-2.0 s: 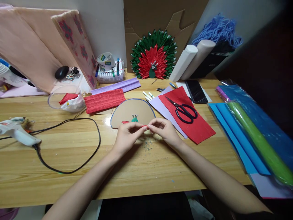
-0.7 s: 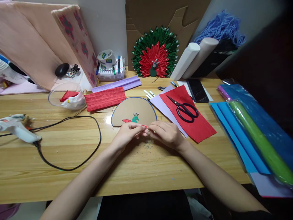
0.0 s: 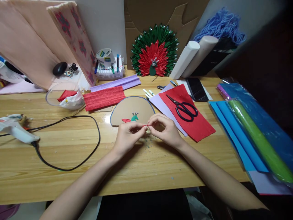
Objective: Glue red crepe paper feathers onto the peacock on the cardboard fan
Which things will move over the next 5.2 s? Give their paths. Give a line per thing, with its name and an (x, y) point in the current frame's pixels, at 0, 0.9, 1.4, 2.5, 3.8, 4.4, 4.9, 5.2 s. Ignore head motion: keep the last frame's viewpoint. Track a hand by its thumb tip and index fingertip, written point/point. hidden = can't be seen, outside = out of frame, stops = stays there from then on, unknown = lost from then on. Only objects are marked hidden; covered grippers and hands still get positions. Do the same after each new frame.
red crepe paper feather: (147, 126) (146, 123) (147, 126) (146, 125) (125, 118) stops
left hand: (148, 128)/(149, 127) (146, 125)/(146, 124) (149, 128)/(147, 124) (146, 124)/(145, 127) (128, 115)/(127, 115) (129, 116)/(128, 116) (129, 115)/(127, 116) (127, 113)/(125, 115)
right hand: (149, 128)/(149, 126) (154, 123)/(155, 123) (150, 127)/(150, 125) (149, 126)/(151, 123) (152, 119)/(150, 121) (152, 118)/(150, 121) stops

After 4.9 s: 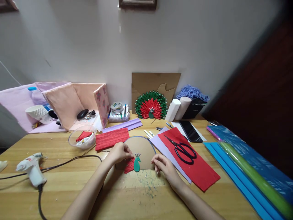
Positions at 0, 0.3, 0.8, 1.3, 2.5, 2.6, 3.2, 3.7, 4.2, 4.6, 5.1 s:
left hand: (134, 156)/(132, 157) (132, 153)/(131, 155) (133, 155)/(131, 156) (133, 155)/(131, 156) (134, 155)/(132, 153) (135, 157)/(134, 153) (136, 156)/(136, 156) (134, 154)/(134, 154) (132, 157)/(129, 159) (130, 160)/(128, 161) (130, 162)/(127, 161)

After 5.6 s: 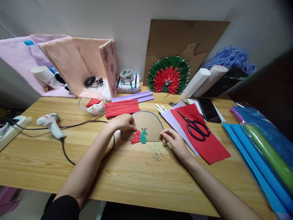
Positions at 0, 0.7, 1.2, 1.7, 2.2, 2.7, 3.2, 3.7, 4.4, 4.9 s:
red crepe paper feather: (138, 132) (138, 132) (138, 132) (138, 129) (139, 128) (138, 128) (87, 142) (22, 157) (53, 155) (82, 154)
white hot glue gun: (51, 124) (51, 124) (51, 124) (51, 124) (51, 124) (51, 124) (51, 124) (52, 128) (97, 132) (114, 147)
left hand: (136, 129)/(133, 129) (135, 130)/(134, 130) (134, 125)/(133, 125) (132, 119)/(130, 117) (140, 125)/(134, 127) (137, 124)/(134, 125) (80, 144)/(80, 145) (3, 167)/(9, 166) (17, 190)/(31, 178) (62, 176)/(66, 169)
right hand: (163, 133)/(161, 135) (162, 133)/(161, 135) (164, 132)/(162, 134) (161, 137)/(162, 132) (162, 136)/(161, 133) (162, 136)/(161, 133) (140, 138)/(138, 135) (49, 137)/(57, 130) (93, 148)/(101, 150) (113, 156)/(115, 159)

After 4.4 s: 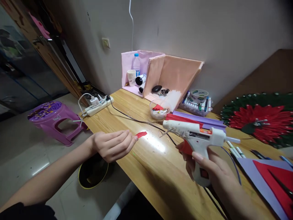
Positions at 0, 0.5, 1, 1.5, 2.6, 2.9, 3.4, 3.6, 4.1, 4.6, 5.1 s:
red crepe paper feather: (141, 134) (156, 146) (158, 145) (158, 143) (160, 140) (160, 140) (156, 129) (145, 121) (123, 120) (171, 126) (206, 153)
white hot glue gun: (195, 139) (207, 163) (205, 161) (205, 158) (202, 154) (203, 154) (205, 147) (188, 137) (130, 112) (127, 108) (127, 108)
left hand: (128, 145)/(133, 142) (145, 154)/(150, 151) (149, 154)/(152, 151) (150, 151)/(153, 149) (153, 148)/(155, 146) (153, 147)/(155, 147) (149, 131)/(151, 129) (142, 120)/(140, 121) (118, 119)/(117, 122) (170, 123)/(165, 125) (215, 154)/(205, 153)
right hand: (189, 151)/(182, 155) (206, 172)/(192, 172) (202, 169)/(194, 174) (201, 164)/(200, 177) (200, 160)/(201, 174) (200, 160)/(203, 175) (204, 151)/(190, 156) (188, 139)/(179, 149) (127, 115)/(128, 116) (137, 137)/(138, 128) (267, 199)/(278, 186)

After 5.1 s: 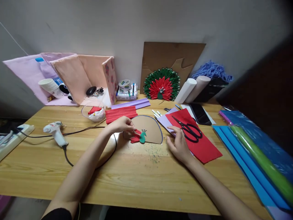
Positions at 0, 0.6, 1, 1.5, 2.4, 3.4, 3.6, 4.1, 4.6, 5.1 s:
right hand: (169, 138)/(168, 128) (161, 143)/(159, 132) stops

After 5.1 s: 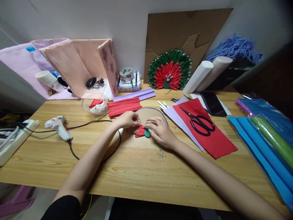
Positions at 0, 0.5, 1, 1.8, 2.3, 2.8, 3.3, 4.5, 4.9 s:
right hand: (151, 131)/(144, 126) (148, 132)/(142, 127) (148, 133)/(143, 127) (148, 133)/(144, 128) (149, 131)/(145, 127) (151, 130)/(147, 128) (147, 126)/(146, 127) (146, 129)/(145, 129) (146, 129)/(144, 129)

